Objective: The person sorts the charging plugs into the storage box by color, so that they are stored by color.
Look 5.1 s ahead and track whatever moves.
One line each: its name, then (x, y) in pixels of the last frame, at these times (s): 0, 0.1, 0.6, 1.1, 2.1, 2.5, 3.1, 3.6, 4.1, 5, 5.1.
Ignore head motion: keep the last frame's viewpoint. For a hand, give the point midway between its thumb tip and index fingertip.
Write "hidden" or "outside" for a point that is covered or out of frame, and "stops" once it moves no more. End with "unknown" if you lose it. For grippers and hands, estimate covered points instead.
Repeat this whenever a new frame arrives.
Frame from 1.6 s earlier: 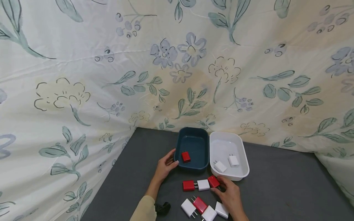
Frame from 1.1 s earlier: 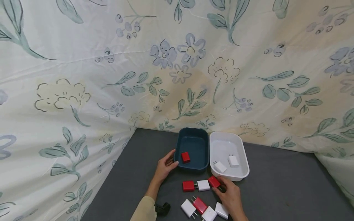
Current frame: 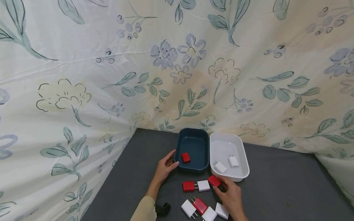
red charging plug: (214, 181) (214, 181) (214, 180) (212, 178) (212, 173) (211, 169) (209, 168) (207, 165) (205, 164) (202, 160) (202, 159)
right hand: (217, 183) (217, 182) (217, 181) (214, 180) (215, 174) (213, 171) (211, 169) (210, 167) (208, 166) (205, 161) (205, 161)

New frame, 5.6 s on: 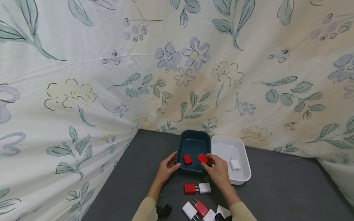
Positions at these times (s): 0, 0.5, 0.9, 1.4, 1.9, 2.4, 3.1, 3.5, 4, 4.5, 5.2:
red charging plug: (202, 158) (200, 155) (200, 154) (201, 151) (201, 150) (201, 146) (201, 146) (200, 143) (200, 160) stops
right hand: (205, 160) (203, 157) (202, 154) (204, 152) (203, 150) (203, 146) (203, 146) (202, 144) (203, 142) (205, 145) (204, 146)

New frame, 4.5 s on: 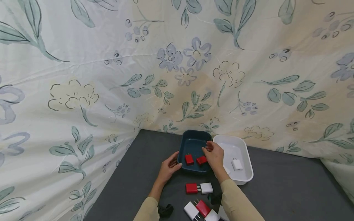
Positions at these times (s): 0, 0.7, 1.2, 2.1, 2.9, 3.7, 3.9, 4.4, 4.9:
right hand: (206, 145) (206, 146) (205, 148) (204, 152) (203, 158) (204, 163) (204, 165) (205, 170) (207, 174)

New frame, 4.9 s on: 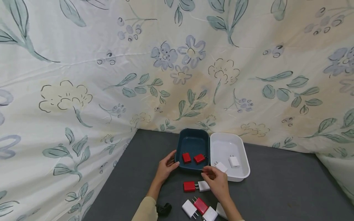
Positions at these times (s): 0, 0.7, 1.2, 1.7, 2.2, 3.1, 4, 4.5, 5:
right hand: (204, 172) (204, 176) (205, 178) (206, 183) (207, 184) (208, 185) (210, 185) stops

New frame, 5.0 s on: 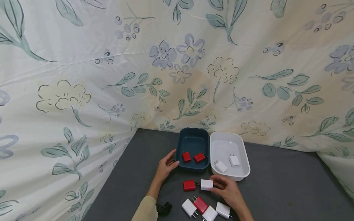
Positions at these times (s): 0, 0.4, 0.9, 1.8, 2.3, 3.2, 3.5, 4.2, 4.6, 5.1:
white charging plug: (207, 185) (207, 184) (209, 183) (213, 179) (218, 175) (225, 169) (225, 168) (228, 164) (228, 162) (228, 159)
right hand: (211, 184) (211, 183) (214, 182) (218, 179) (223, 175) (230, 170) (230, 169) (233, 165) (234, 163) (234, 160)

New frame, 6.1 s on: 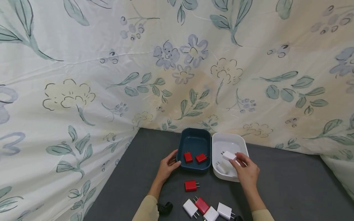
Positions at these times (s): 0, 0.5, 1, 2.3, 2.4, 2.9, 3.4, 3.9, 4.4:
white charging plug: (229, 156) (229, 153) (228, 152) (227, 148) (227, 148) (226, 161) stops
right hand: (235, 157) (235, 154) (234, 153) (233, 149) (233, 148) (233, 149) (233, 150) (232, 151) (232, 153)

